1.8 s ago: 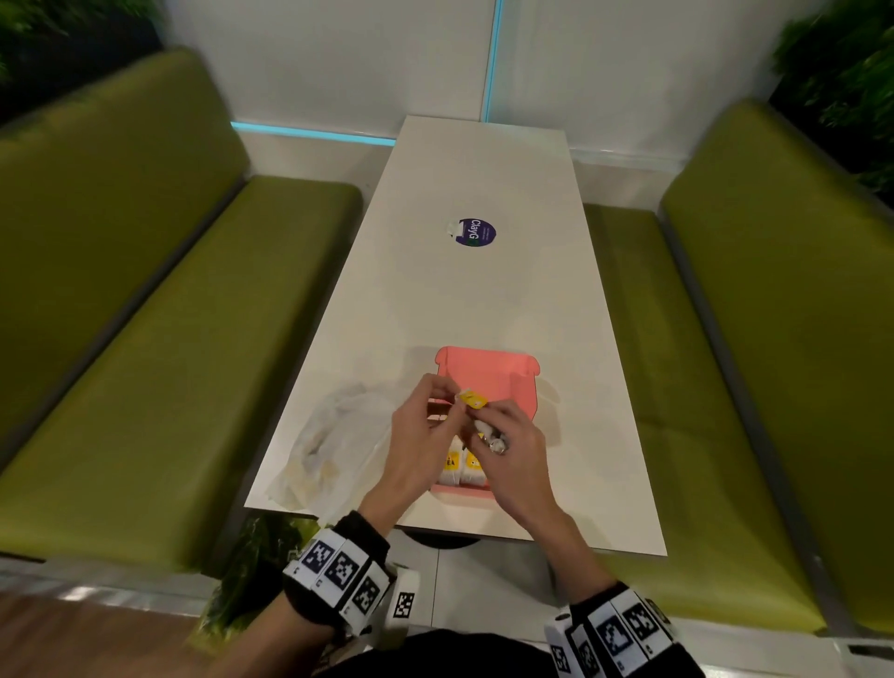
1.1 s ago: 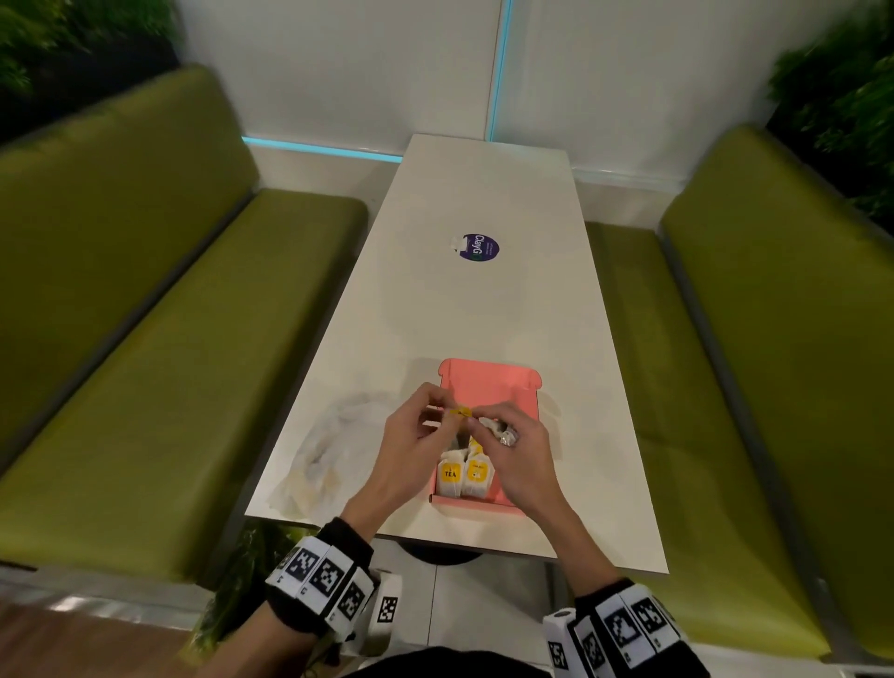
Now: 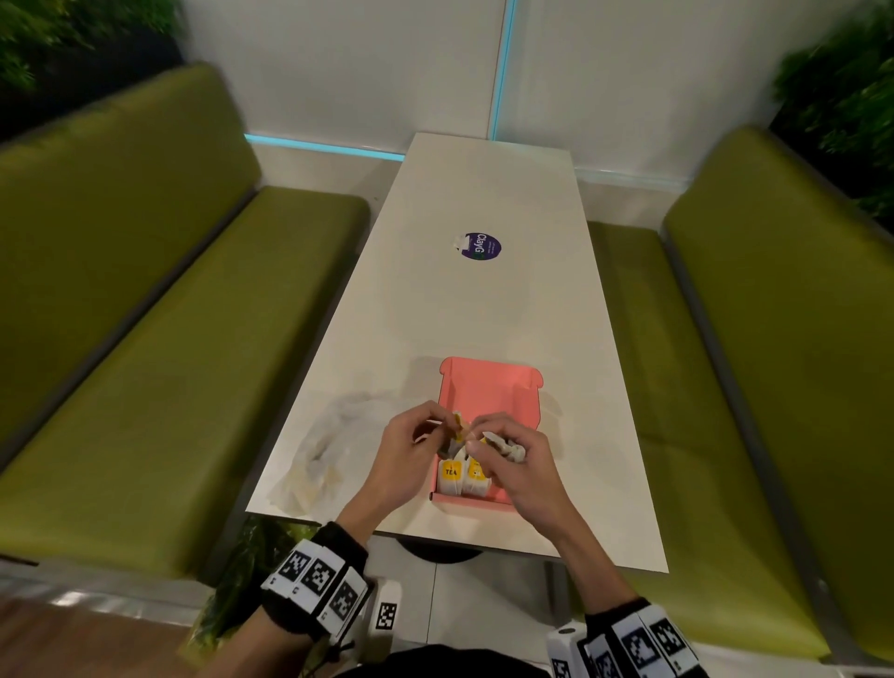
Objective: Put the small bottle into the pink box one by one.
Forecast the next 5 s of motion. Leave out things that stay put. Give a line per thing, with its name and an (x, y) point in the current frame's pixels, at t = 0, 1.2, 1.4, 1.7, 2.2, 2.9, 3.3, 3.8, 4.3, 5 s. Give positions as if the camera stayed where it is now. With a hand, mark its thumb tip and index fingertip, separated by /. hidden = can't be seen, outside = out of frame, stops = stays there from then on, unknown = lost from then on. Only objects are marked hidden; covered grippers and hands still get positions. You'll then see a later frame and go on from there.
white tea bag with yellow tag: (460, 431) (453, 413) (452, 415) (448, 409) (476, 424) (453, 468) (452, 466) (456, 474) stops
white tea bag with yellow tag: hidden hidden hidden hidden hidden hidden hidden hidden (477, 472) (491, 429)
white tea bags with yellow tags: (506, 447) (496, 467) (488, 471) (489, 485) (512, 422) (495, 468) (489, 465) (484, 484) (505, 472) (521, 474)
left hand: (438, 433)/(454, 432) (440, 414)/(449, 411) (439, 416)/(449, 412) (436, 407)/(437, 402) (480, 426)/(481, 409) (463, 478)/(462, 459) (484, 512)/(487, 488) (484, 515)/(487, 495) (475, 482)/(475, 468) (475, 423)/(480, 426)
right hand: (470, 443)/(470, 443) (467, 457)/(455, 446) (467, 466)/(450, 452) (466, 480)/(444, 452) (483, 421)/(481, 424) (479, 472)/(474, 472) (481, 461)/(481, 461) (488, 485)/(478, 485) (493, 477)/(481, 455) (504, 445)/(500, 445)

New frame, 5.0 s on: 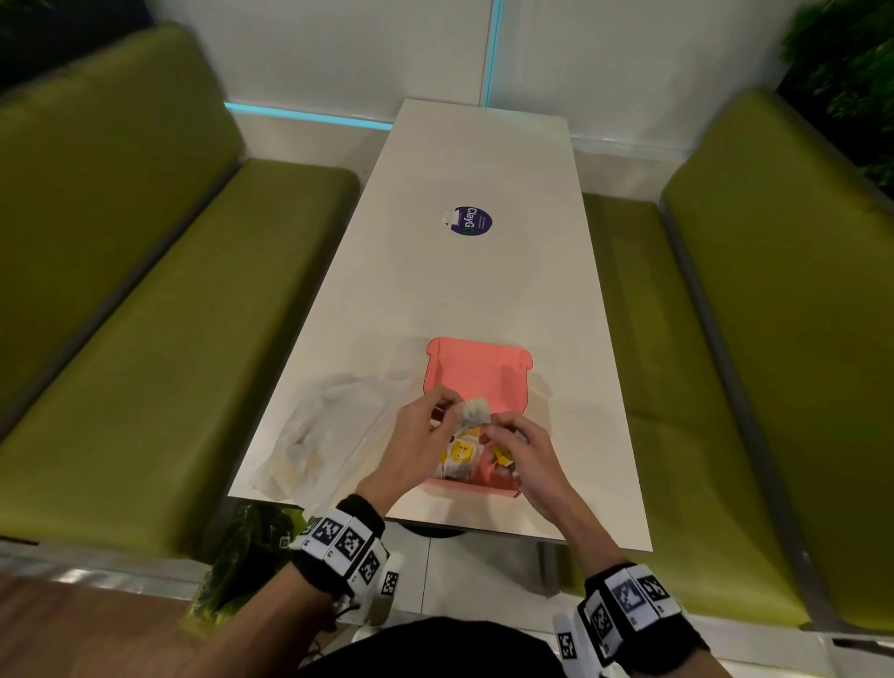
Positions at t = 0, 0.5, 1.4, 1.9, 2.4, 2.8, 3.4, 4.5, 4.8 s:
white tea bag with yellow tag: (474, 412) (479, 417) (461, 420) (463, 433) (453, 428) (466, 433) (478, 435) (464, 458) (462, 459)
white tea bags with yellow tags: (504, 457) (520, 428) (507, 417) (505, 421) (488, 431) (505, 433) (518, 438) hidden hidden
left hand: (457, 406)/(463, 409) (472, 410)/(466, 405) (462, 403)/(464, 409) (460, 413)/(463, 417) (454, 401)/(463, 413) (465, 412)/(469, 422) (479, 419)/(478, 410) (462, 492)/(476, 476) (464, 495)/(467, 483)
right hand: (488, 428)/(482, 428) (489, 423)/(488, 426) (475, 409)/(471, 412) (470, 417)/(475, 424) (455, 422)/(452, 421) (470, 423)/(466, 425) (486, 435)/(481, 442) (473, 449)/(474, 440) (464, 463)/(455, 459)

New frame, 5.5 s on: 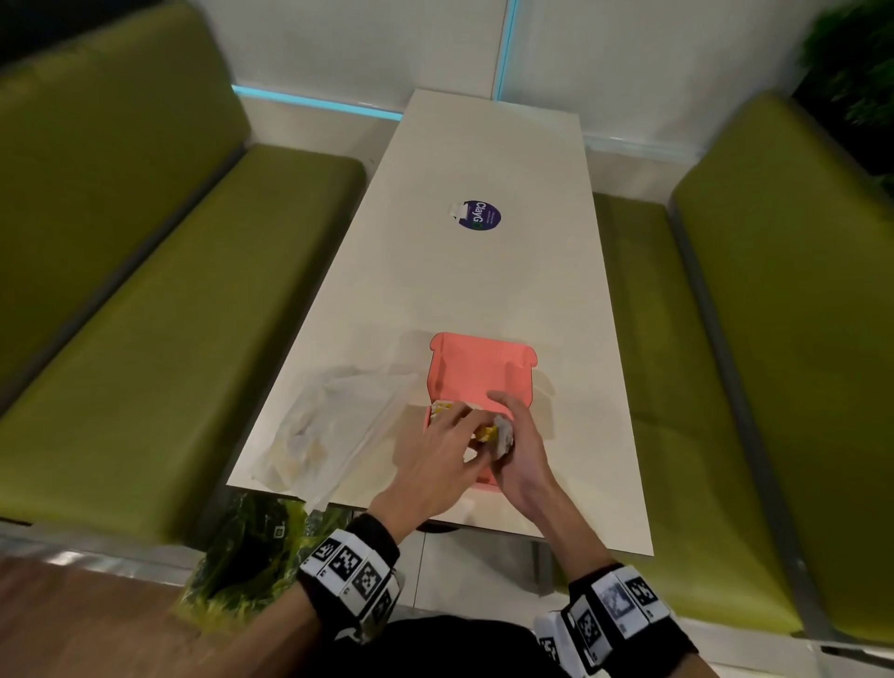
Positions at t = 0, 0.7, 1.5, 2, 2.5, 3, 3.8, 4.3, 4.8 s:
white tea bag with yellow tag: (486, 435) (495, 431) (461, 412) (450, 416) (449, 411) (446, 406) (466, 415) (474, 418) hidden
white tea bags with yellow tags: (504, 438) (506, 432) (507, 425) (502, 440) (488, 449) (506, 451) (515, 417) (521, 417) (509, 445)
left hand: (490, 448)/(497, 424) (483, 430)/(493, 430) (463, 408)/(458, 389) (443, 398)/(442, 394) (440, 399)/(441, 402) (437, 390)/(444, 389) (461, 407)/(463, 409) (471, 426)/(478, 426) (491, 457)/(487, 442)
right hand: (501, 397)/(483, 395) (493, 411)/(485, 410) (478, 409)/(475, 408) (469, 429)/(467, 436) (452, 440)/(445, 435) (473, 435)/(459, 418) (480, 402)/(473, 407) (483, 410)/(484, 414) (511, 429)/(507, 434)

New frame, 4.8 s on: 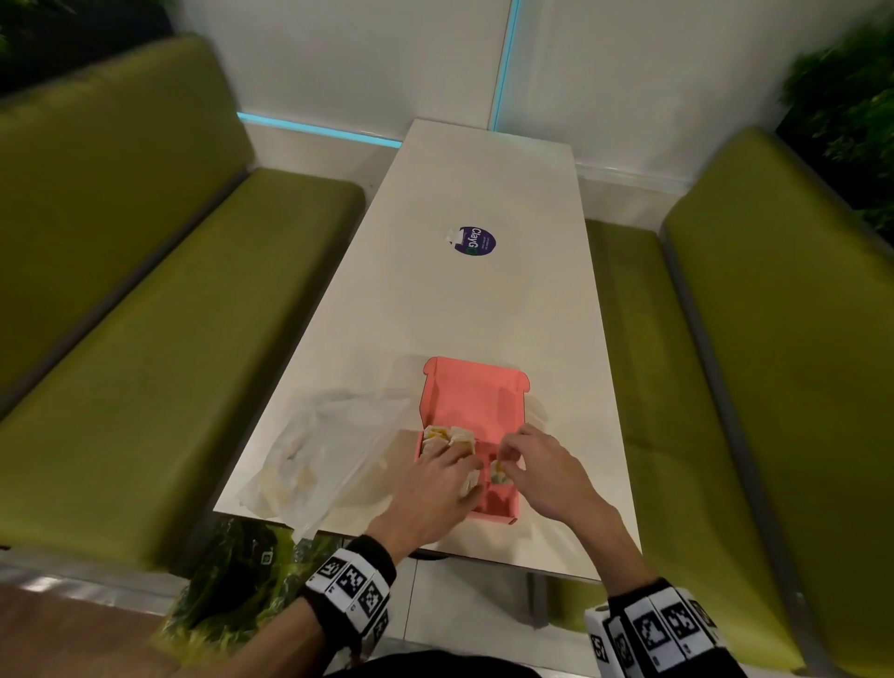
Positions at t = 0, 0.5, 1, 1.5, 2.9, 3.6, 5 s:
white tea bags with yellow tags: (500, 472) (485, 454) (485, 449) (489, 448) (459, 448) (466, 448) (470, 449)
left hand: (482, 485)/(479, 468) (477, 499)/(474, 472) (490, 486)/(478, 459) (485, 477)/(477, 458) (448, 449)/(445, 438) (455, 446)/(455, 438) (443, 434)/(447, 436)
right hand: (503, 456)/(498, 461) (501, 442)/(492, 446) (494, 431)/(492, 428) (492, 441)/(485, 443) (470, 467)/(480, 445) (467, 449)/(469, 434) (483, 445)/(478, 447)

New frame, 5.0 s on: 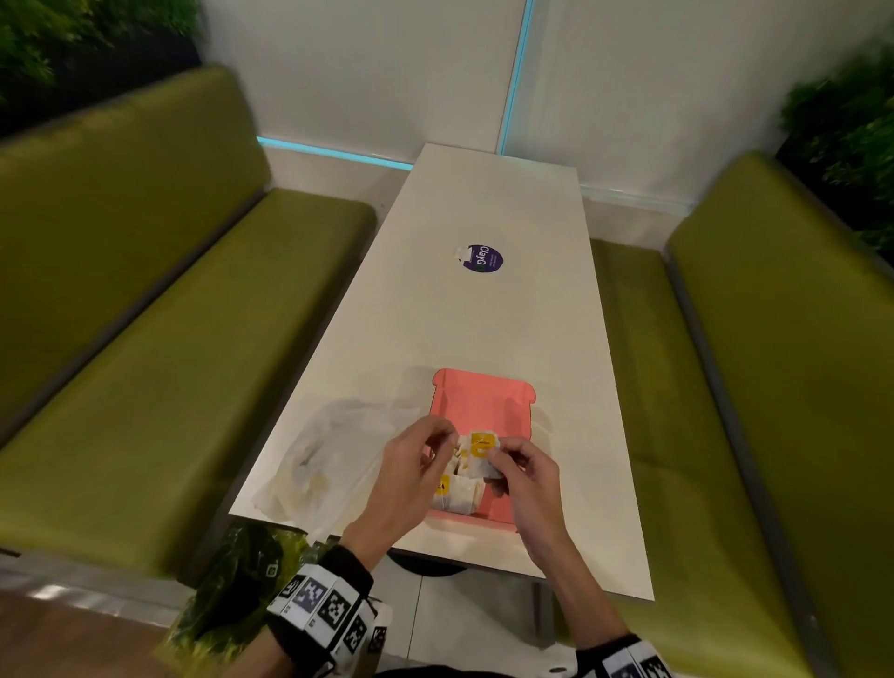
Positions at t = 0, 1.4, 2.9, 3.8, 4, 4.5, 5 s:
white tea bags with yellow tags: (479, 454) (475, 457) (473, 462) (483, 451) (491, 460) (501, 473) (494, 465)
left hand: (453, 439)/(457, 441) (453, 444)/(453, 439) (448, 434)/(455, 427) (474, 446)/(477, 449) (484, 453)/(487, 458) (486, 469)/(486, 467) (481, 511)/(489, 503)
right hand: (491, 451)/(487, 453) (485, 456)/(479, 460) (475, 457)/(475, 457) (483, 456)/(482, 452) (495, 467)/(491, 459) (508, 474)/(504, 482) (508, 470)/(499, 471)

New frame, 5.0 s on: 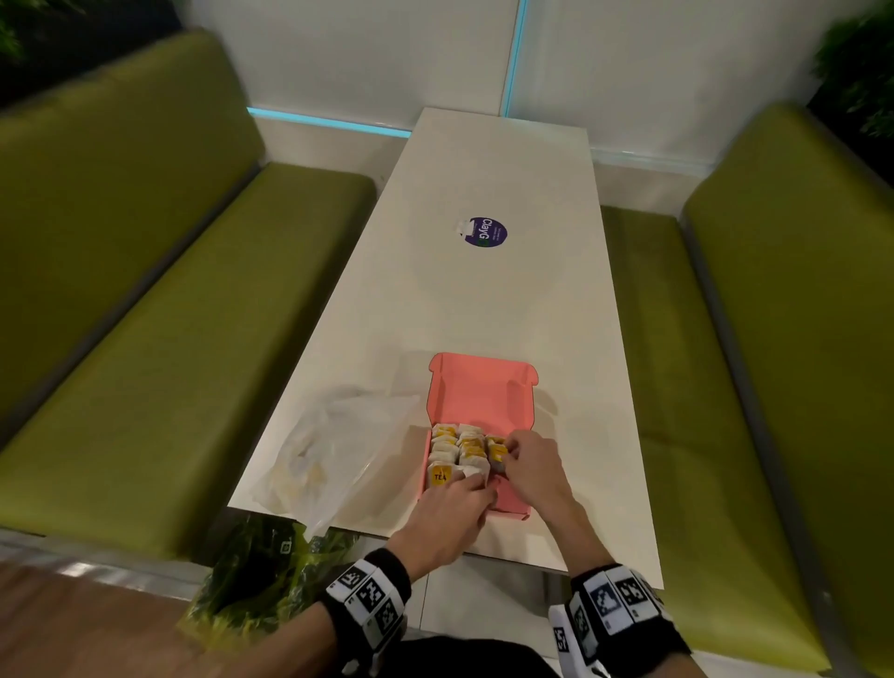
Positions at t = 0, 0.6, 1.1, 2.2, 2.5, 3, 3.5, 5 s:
translucent plastic bag: (327, 453) (327, 453) (327, 453) (345, 453) (347, 434) (361, 448) (367, 450) (365, 443)
left hand: (484, 503)/(493, 493) (485, 505)/(493, 493) (484, 498)/(486, 487) (307, 433)/(308, 447) (322, 441)/(321, 454) (324, 444)/(328, 442) (326, 464)/(325, 453) (328, 449)/(328, 409)
right hand: (513, 459)/(503, 460) (509, 450)/(515, 454) (513, 479)/(492, 468) (374, 458)/(362, 460) (348, 462)/(347, 473) (352, 444)/(361, 440) (366, 474)/(376, 457) (406, 447)/(394, 452)

